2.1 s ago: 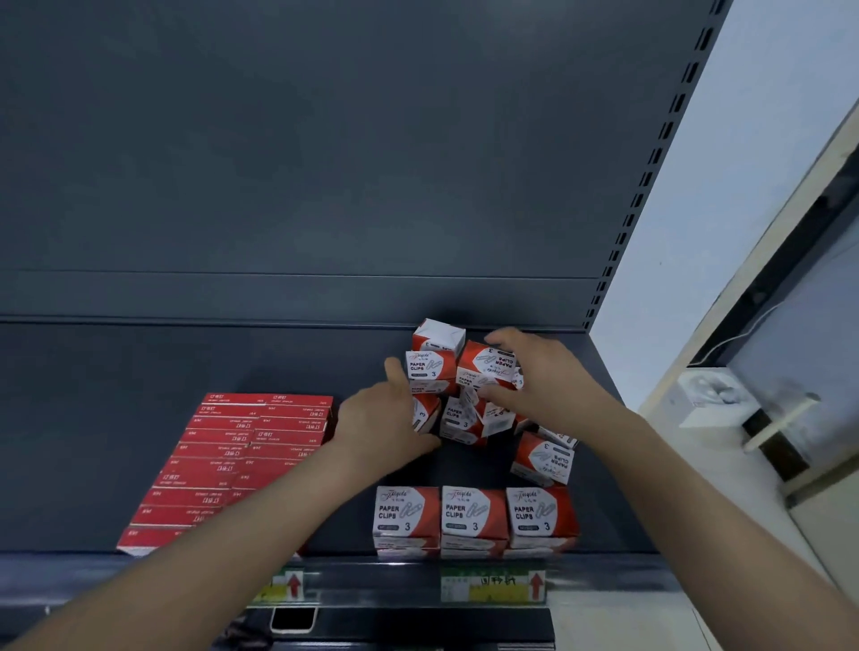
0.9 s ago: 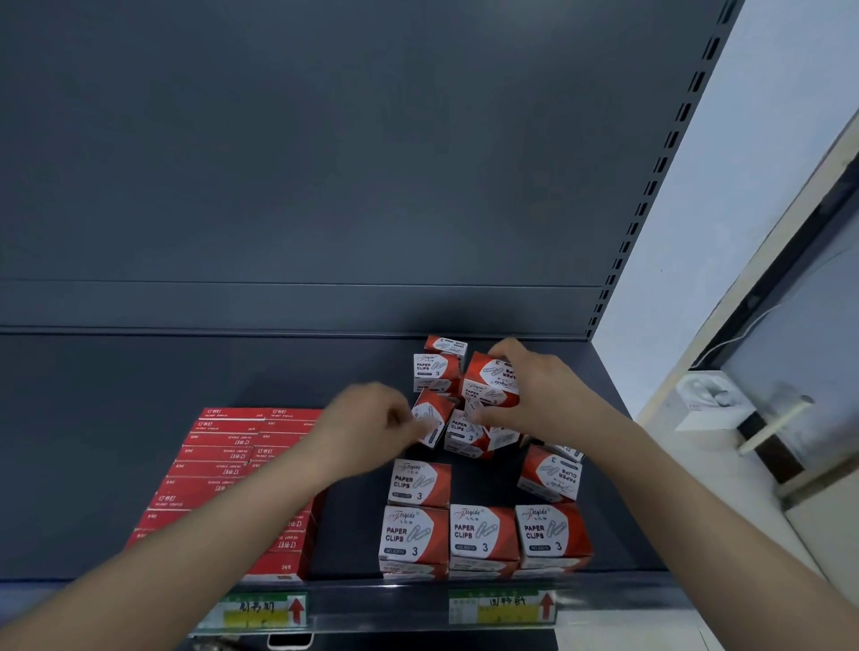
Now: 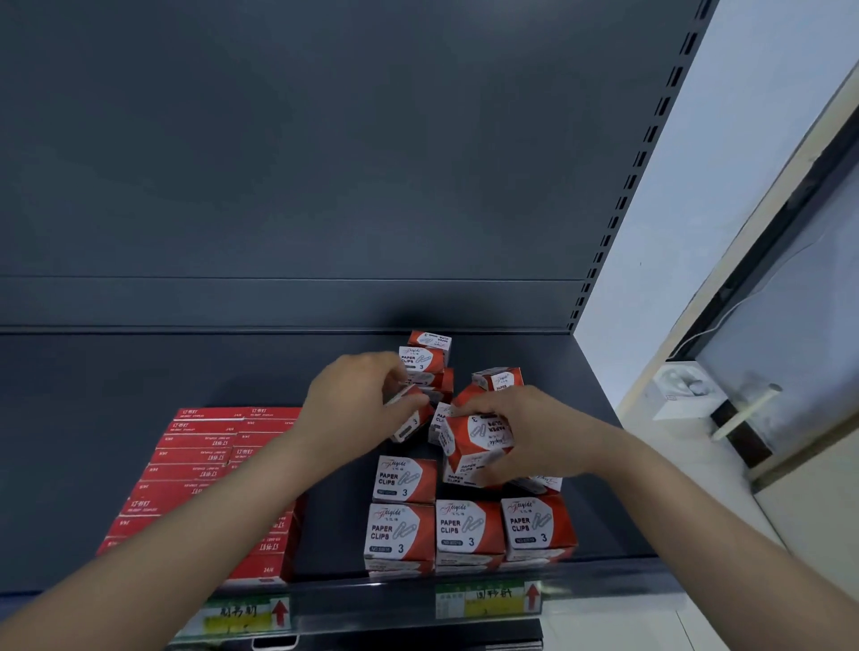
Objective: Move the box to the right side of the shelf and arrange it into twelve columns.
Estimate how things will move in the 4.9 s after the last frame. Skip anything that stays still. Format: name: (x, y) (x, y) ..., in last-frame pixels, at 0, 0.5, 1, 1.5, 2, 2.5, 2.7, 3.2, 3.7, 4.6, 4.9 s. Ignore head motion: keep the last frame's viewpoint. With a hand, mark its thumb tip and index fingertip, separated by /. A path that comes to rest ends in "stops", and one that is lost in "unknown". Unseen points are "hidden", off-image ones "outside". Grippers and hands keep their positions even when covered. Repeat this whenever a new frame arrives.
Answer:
red and white paper clip box stack: (476, 440) (474, 450) (468, 477) stops
red and white paper clip box: (411, 416) (400, 402) (403, 420) (406, 415) (402, 410) (403, 414) (403, 412) (404, 447) (407, 446) hidden hidden
red and white paper clip box: (440, 423) (440, 423) (440, 423) (440, 423) (440, 423) (440, 423) (440, 423) (451, 423) (425, 415) (404, 441) (404, 441)
red and white paper clip box: (468, 396) (468, 396) (485, 405) (549, 428) (583, 457) (535, 468) (531, 469) stops
red and white paper clip box: (498, 380) (498, 380) (498, 380) (498, 380) (498, 380) (498, 380) (498, 380) hidden hidden (493, 376) (499, 362)
left hand: (427, 391)/(407, 380) (429, 445)/(450, 458) (424, 385)/(394, 372) (425, 394)/(396, 379) (523, 449)/(525, 463) (411, 409)/(374, 396) (419, 421)/(391, 398) (414, 446)/(416, 433) (395, 447)/(406, 433) (432, 374)/(420, 340) (440, 375)/(427, 351)
right hand: (467, 472)/(444, 415) (456, 477)/(449, 441) (481, 382)/(498, 371) (529, 446)/(545, 417) (561, 468)/(570, 448) (516, 465)/(525, 448) (516, 458)/(502, 446) (434, 429)/(446, 394) (430, 416)/(427, 396) (482, 367)/(504, 332) (495, 363)/(509, 343)

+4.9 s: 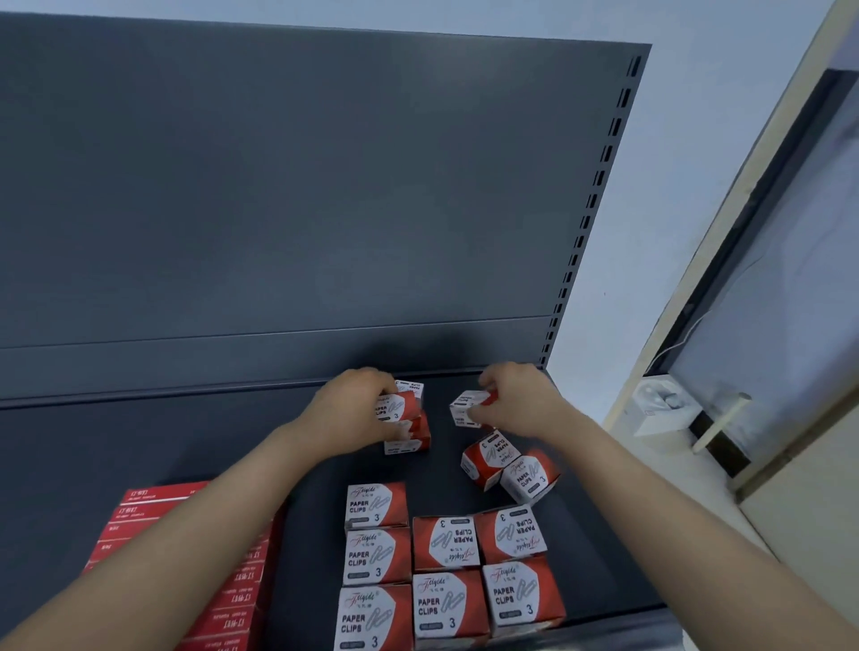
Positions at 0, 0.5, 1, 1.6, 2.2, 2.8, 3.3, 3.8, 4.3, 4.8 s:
red and white paper clip box: (397, 407) (444, 497) hidden hidden hidden hidden hidden hidden hidden hidden
red and white paper clip box: (472, 408) (495, 427) (444, 493) stops
red and white paper clip box: (490, 458) (490, 458) (488, 457) (505, 485) hidden hidden hidden hidden hidden hidden
red and white paper clip box: (530, 477) (530, 477) (530, 477) (563, 453) (507, 479) stops
red and white paper clip box: (408, 436) (408, 436) (408, 436) (408, 436) (406, 432) (379, 460) (380, 469) hidden hidden hidden
red and white paper clip box: (408, 388) (408, 388) (408, 388) (408, 388) (408, 388) (408, 402) (384, 445) (372, 463) (381, 466) (381, 471)
left hand: (412, 427)/(398, 401) (452, 503)/(448, 478) (458, 471)/(452, 468) (507, 484)/(509, 467) (405, 423)/(380, 404) (378, 476)/(377, 452) (356, 456)/(361, 452) (361, 471)/(368, 443) (367, 439)/(369, 459) (352, 443)/(378, 464)
right hand: (468, 410)/(481, 386) (492, 438)/(483, 406) (494, 450)/(470, 421) (559, 475)/(567, 448) (474, 429)/(484, 429) (402, 416)/(410, 394) (385, 448)/(373, 419) (375, 430)/(367, 434) (381, 439)/(382, 446) (529, 435)/(514, 438)

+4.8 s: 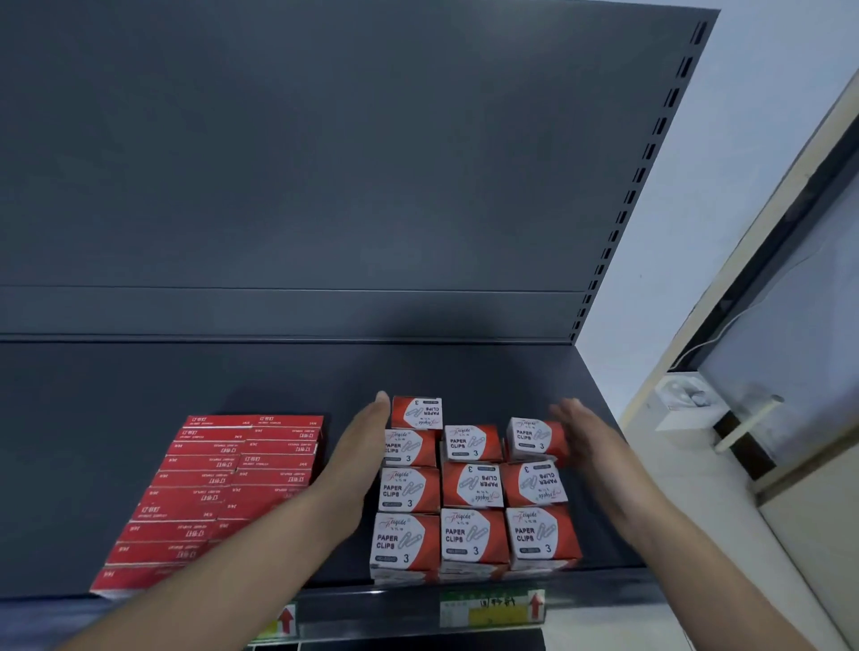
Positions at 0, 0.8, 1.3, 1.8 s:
red and white paper clip box: (536, 438) (517, 437) stops
left hand: (389, 390)/(410, 415) (399, 419)/(414, 430) (444, 409)/(431, 421) (440, 406)/(428, 422)
right hand: (557, 396)/(540, 402) (538, 432)/(506, 442) (452, 420)/(462, 434) (480, 424)/(492, 447)

